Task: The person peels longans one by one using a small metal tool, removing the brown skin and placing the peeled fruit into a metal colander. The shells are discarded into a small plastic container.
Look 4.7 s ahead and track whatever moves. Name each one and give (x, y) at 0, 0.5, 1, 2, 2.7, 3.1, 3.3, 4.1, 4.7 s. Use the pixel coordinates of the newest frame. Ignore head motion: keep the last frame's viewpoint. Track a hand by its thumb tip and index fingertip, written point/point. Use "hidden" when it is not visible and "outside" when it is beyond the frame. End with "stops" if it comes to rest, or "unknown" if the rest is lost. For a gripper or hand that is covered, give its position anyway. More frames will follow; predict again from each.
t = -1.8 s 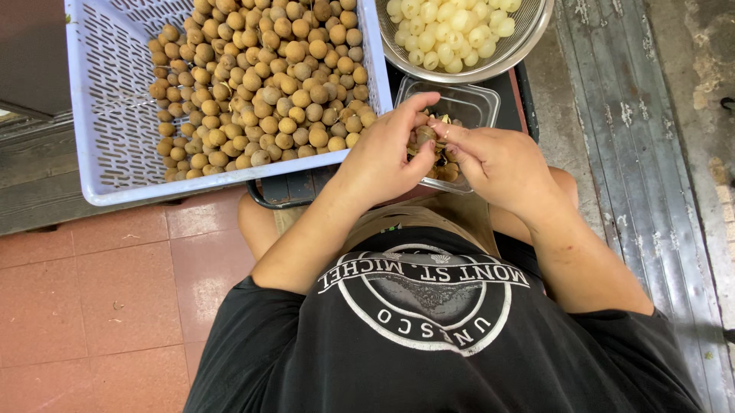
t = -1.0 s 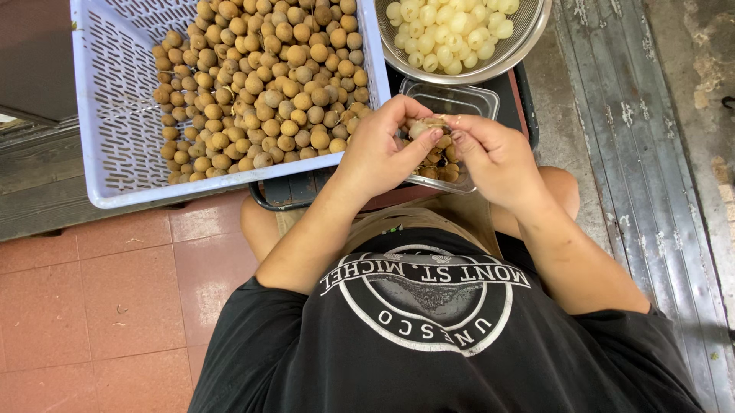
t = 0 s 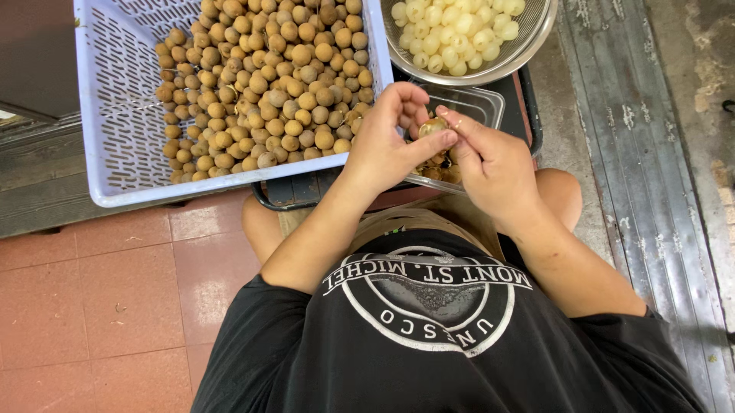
small metal pitting tool: hidden (469, 116) (469, 149) (454, 134) (457, 136) (463, 142) (466, 143) (460, 131) (463, 137)
longan: (432, 130) (433, 112) hidden hidden hidden hidden hidden hidden hidden
longan: hidden hidden hidden (432, 125) (440, 129) (445, 172) (440, 139) (445, 125) (450, 135)
left hand: (451, 141)/(429, 103) (435, 120)/(447, 94) (371, 36)/(357, 23) (426, 129)/(439, 108) (439, 132)/(443, 124) (437, 161)/(446, 153) (433, 145)/(442, 122) (445, 141)/(442, 113) (450, 135)/(456, 117)
right hand: (457, 140)/(447, 115) (472, 122)/(463, 102) (471, 154)/(477, 123) (465, 155)/(447, 110) (463, 142)/(449, 115) (474, 130)/(465, 112) (470, 150)/(467, 129) (471, 145)/(469, 133) (473, 152)/(477, 143)

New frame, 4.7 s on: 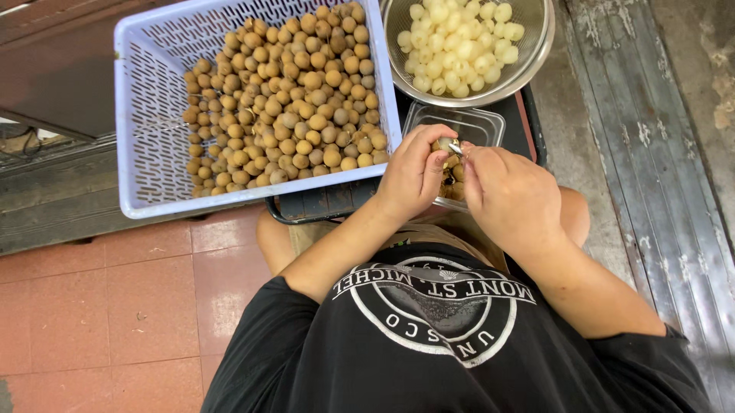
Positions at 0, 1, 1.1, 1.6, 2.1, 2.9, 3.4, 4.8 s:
small metal pitting tool: (456, 149) (459, 150) (458, 148) (449, 136) (449, 132) (448, 133) (447, 137) (459, 144)
longan: (444, 147) (427, 144) (422, 139) (419, 125) (425, 125) (428, 129) (427, 130) (440, 140)
left hand: (444, 147)/(450, 130) (413, 125)/(431, 126) (408, 127)/(428, 124) (407, 123)/(427, 112) (414, 127)/(436, 110) (416, 132)/(440, 116) (415, 131)/(439, 115) (435, 131)/(444, 133)
right hand: (466, 163)/(469, 155) (472, 170)/(466, 148) (472, 169)/(464, 145) (470, 161)/(463, 138) (470, 155)/(462, 135) (471, 157)/(463, 140) (469, 160)/(461, 139) (476, 163)/(469, 146)

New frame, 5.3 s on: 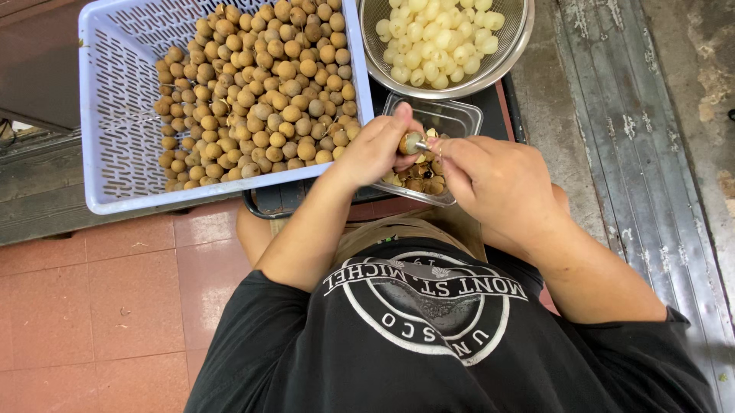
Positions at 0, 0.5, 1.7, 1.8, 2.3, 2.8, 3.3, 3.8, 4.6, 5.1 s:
small metal pitting tool: (424, 146) (432, 140) (461, 133) (471, 123) (463, 121) (462, 131) (450, 148) (449, 145) (454, 134) (456, 128)
longan: (410, 142) (421, 141) (415, 133) (418, 136) (424, 148) (409, 117) (430, 137) (434, 133) (499, 8) hidden
left hand: (407, 104)/(427, 141) (419, 119)/(407, 150) (413, 145)/(418, 116) (417, 147)/(421, 115) (414, 153)/(418, 130) (405, 128)/(405, 105) (425, 149)/(423, 126) (421, 155)/(413, 132) (398, 117)/(384, 83) (316, 59)/(296, 48)
right hand: (444, 161)/(438, 151) (449, 156)/(442, 143) (456, 146)/(464, 140) (445, 146)/(453, 134) (436, 134)/(435, 130) (452, 130)/(449, 120) (454, 154)/(432, 115) (455, 151)/(437, 122) (518, 45)/(518, 2) (467, 142)/(455, 124)

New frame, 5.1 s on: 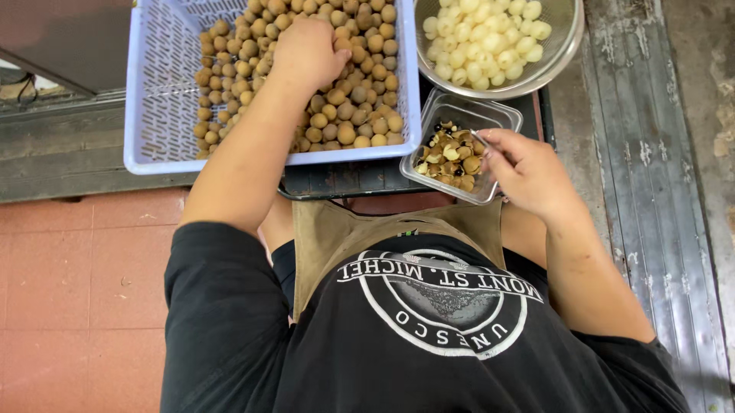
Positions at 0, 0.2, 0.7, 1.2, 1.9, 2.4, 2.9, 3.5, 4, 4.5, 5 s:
small metal pitting tool: (482, 141) (479, 149) (482, 146) (472, 155) hidden hidden (472, 147) (478, 141) (466, 138) (459, 148) (471, 148)
longan: hidden (388, 63) (444, 133) (453, 141) (449, 135) (453, 165) (451, 126) (444, 126) (447, 126) (447, 139) (453, 142)
left hand: (349, 55)/(330, 42) (388, 79)/(385, 52) (440, 129)/(462, 108) (444, 139)/(463, 125) (445, 136)/(455, 126) (448, 151)/(457, 151) (440, 138)/(450, 113) (435, 137)/(440, 111) (440, 146)/(438, 119) (443, 141)/(450, 133) (453, 142)/(456, 130)
right hand: (491, 156)/(481, 136) (484, 159)/(470, 136) (487, 158)/(475, 111) (486, 166)/(462, 126) (475, 152)/(457, 123) (489, 134)/(481, 116) (483, 160)/(480, 147) (488, 157)/(487, 145) (473, 151)/(478, 139) (463, 160)/(471, 154) (475, 155)/(482, 148)

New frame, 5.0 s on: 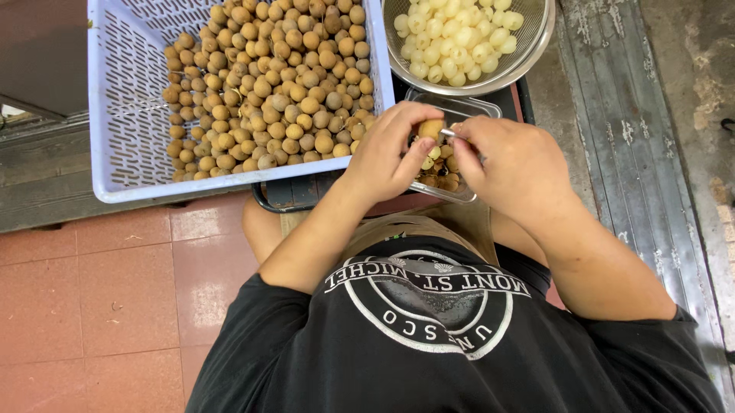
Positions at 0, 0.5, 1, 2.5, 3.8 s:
small metal pitting tool: (449, 134) (435, 145) (439, 140) (454, 135) hidden
longan: (431, 130) (423, 142) (426, 135) (431, 124) (428, 113)
left hand: (429, 130)/(433, 117) (416, 107)/(419, 150) (424, 99)/(430, 148) (431, 136)/(431, 111) (427, 127)/(425, 98)
right hand: (453, 141)/(460, 133) (449, 152)/(450, 147) (448, 141)/(439, 156) (455, 133)/(448, 116) (460, 149)/(459, 100)

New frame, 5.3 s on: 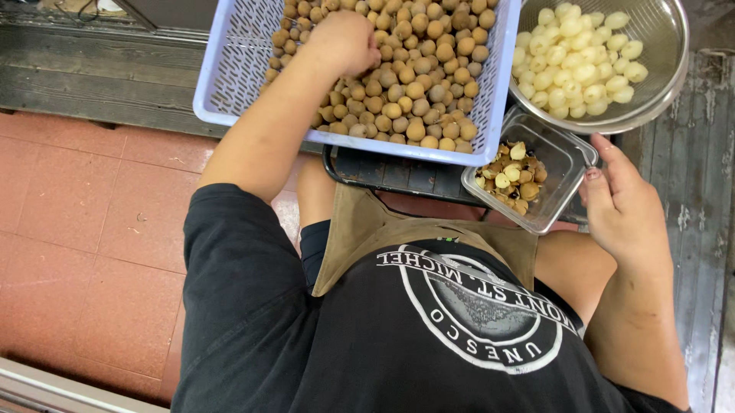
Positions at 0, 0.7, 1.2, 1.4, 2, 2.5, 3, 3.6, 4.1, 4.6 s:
small metal pitting tool: hidden (549, 170) (540, 179) (539, 179) (534, 179) (531, 178) (540, 178) (549, 178) (558, 170) (548, 168)
longan: hidden (532, 148) (521, 162) (524, 163) (512, 181) (518, 170) (515, 167) (530, 160) (539, 155) (536, 161)
left hand: (374, 53)/(367, 50) (519, 138)/(541, 137) (515, 149)/(531, 156) (518, 152)/(533, 156) (517, 156)/(513, 184) (518, 139)/(522, 180) (517, 135)/(518, 176) (534, 150)/(536, 154) (531, 155)/(547, 143) (531, 154)/(542, 150)
right hand: (590, 173)/(593, 142) (558, 186)/(555, 140) (554, 193)/(537, 153) (552, 187)/(538, 152) (566, 163)/(565, 141) (538, 193)/(536, 155) (552, 177)/(549, 153) (555, 193)/(555, 182) (567, 189)/(569, 173) (563, 190)/(559, 172)

